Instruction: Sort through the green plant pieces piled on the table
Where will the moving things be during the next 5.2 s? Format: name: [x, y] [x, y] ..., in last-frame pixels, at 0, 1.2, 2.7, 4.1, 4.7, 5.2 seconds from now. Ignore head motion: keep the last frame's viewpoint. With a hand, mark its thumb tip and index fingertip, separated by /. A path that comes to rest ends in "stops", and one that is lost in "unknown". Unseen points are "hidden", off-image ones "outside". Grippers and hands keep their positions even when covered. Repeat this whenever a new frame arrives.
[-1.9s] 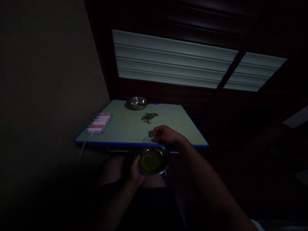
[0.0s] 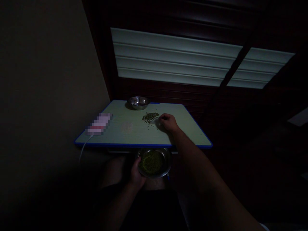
clear plastic scraper: [156, 120] [157, 121] [156, 122] [151, 125] stops

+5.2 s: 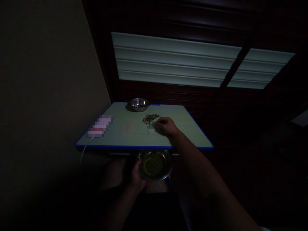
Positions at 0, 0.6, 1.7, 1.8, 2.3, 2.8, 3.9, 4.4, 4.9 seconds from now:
clear plastic scraper: [152, 126] [150, 128] [158, 129] [155, 130] [147, 138] [148, 142] [155, 124] [144, 127] [138, 125]
right hand: [157, 124]/[157, 124] [154, 128]/[154, 127] [163, 132]/[164, 130] [160, 132]/[161, 131] [153, 140]/[153, 139] [155, 143]/[154, 141] [160, 125]/[160, 126] [147, 130]/[148, 131] [139, 126]/[141, 128]

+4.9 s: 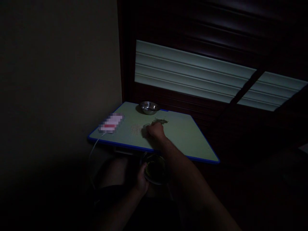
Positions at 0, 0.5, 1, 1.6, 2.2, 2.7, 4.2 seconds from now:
clear plastic scraper: [146, 127] [166, 123] [164, 124] [163, 125] stops
right hand: [147, 128]/[148, 130] [167, 125]/[169, 123] [167, 126]/[166, 125] [165, 126]/[164, 125] [166, 126]/[166, 125] [167, 126]/[166, 126] [167, 127]/[167, 128]

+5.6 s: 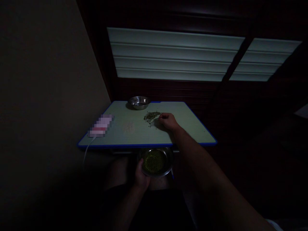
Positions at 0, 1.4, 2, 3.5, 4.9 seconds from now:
clear plastic scraper: [156, 121] [151, 127] [152, 130] [158, 119] [156, 120]
right hand: [159, 120]/[159, 121] [154, 125]/[155, 124] [157, 132]/[159, 129] [161, 119]/[161, 118] [159, 121]/[158, 120]

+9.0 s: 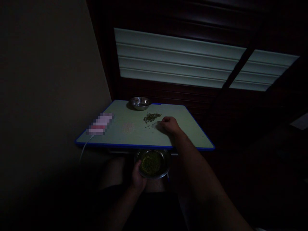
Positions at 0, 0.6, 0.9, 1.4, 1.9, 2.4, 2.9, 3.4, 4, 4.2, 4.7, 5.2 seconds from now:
clear plastic scraper: [157, 124] [156, 124] [154, 123] [154, 123] [146, 124] [149, 130] [160, 127] [150, 135] [149, 139] [149, 140] [149, 127] [157, 119]
right hand: [161, 123]/[162, 125] [159, 123]/[159, 125] [158, 123]/[159, 125] [156, 122]/[157, 124] [149, 122]/[150, 123] [151, 128]/[153, 128] [164, 128]/[165, 128] [155, 136]/[157, 136] [155, 140]/[156, 140] [156, 140]/[156, 140] [155, 127]/[157, 126] [160, 121]/[160, 120]

